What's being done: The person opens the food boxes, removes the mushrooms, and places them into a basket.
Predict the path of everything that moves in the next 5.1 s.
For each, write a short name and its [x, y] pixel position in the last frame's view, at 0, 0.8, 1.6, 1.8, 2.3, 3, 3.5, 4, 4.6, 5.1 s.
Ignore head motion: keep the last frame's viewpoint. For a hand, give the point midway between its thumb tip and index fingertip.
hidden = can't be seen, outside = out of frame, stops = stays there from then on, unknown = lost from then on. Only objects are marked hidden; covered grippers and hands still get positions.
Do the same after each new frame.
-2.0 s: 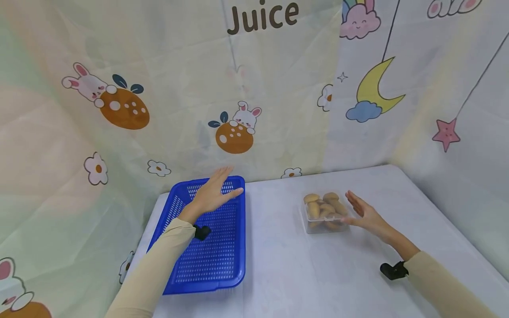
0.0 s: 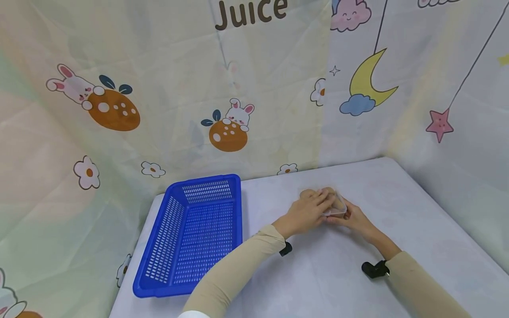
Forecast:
left hand: [334, 209] [333, 209] [335, 209] [334, 207] [332, 195] [316, 175] [300, 165] [296, 169] [296, 178] [296, 179]

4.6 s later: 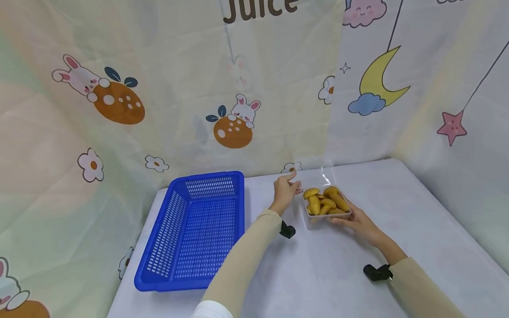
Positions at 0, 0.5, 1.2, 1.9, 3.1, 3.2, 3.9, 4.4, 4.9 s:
yellow-brown mushroom: [313, 201] [313, 201] [313, 201] [313, 201] [312, 202] [314, 199] [305, 185] [267, 172] [223, 178]
left hand: [301, 177] [301, 178] [306, 170] [320, 188] [318, 191] [319, 190] [309, 178] [271, 164] [226, 171]

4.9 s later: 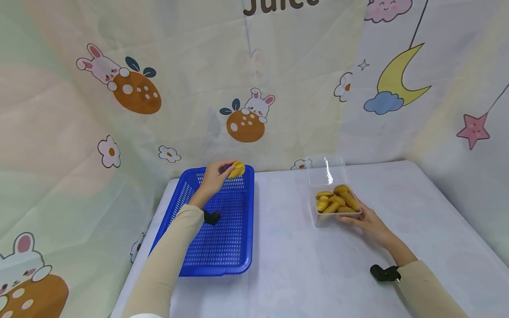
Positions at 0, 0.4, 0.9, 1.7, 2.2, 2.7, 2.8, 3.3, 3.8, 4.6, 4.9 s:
yellow-brown mushroom: [236, 170] [231, 186] [236, 201] [233, 213] stops
left hand: [238, 165] [232, 181] [237, 196] [235, 189] [262, 174] [295, 173] [303, 175] [337, 195] [346, 202] [344, 197] [342, 190]

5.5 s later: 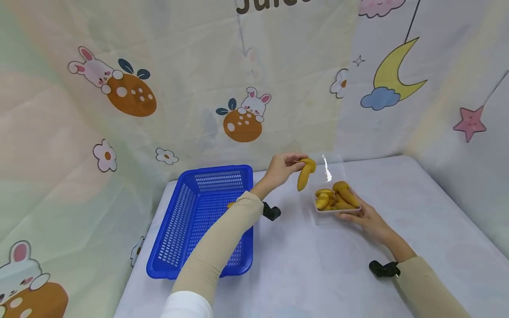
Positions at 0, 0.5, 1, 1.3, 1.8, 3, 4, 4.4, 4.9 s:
yellow-brown mushroom: [305, 173] [259, 168] [229, 181] [224, 189] [224, 201] stops
left hand: [309, 161] [261, 156] [230, 170] [225, 179] [225, 192] [245, 171] [324, 177] [338, 182] [349, 187]

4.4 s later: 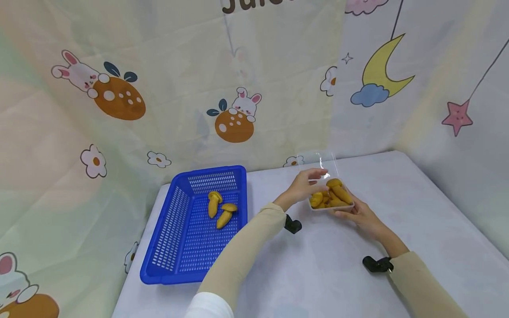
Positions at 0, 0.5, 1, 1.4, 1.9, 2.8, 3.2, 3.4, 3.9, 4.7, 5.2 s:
yellow-brown mushroom: [340, 191] [339, 191] [340, 192] [339, 192] [339, 192] [331, 184] [303, 177] [284, 173] [243, 178] [225, 213] [229, 226]
left hand: [331, 180] [342, 185] [345, 189] [343, 190] [341, 190] [331, 182] [302, 175] [284, 171] [243, 177] [226, 209] [233, 222]

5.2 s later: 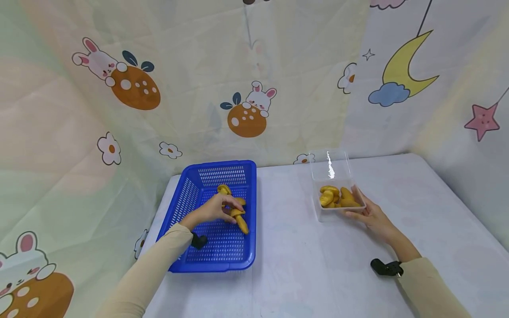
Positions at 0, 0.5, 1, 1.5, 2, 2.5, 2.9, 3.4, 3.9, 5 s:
yellow-brown mushroom: [348, 197] [348, 197] [348, 197] [348, 197] [348, 197] [348, 197] [348, 197] [350, 202] [349, 203] [338, 183]
left hand: [242, 217] [242, 221] [240, 207] [266, 179] [311, 174] [348, 191] [356, 198] [356, 204] [356, 207] [341, 183]

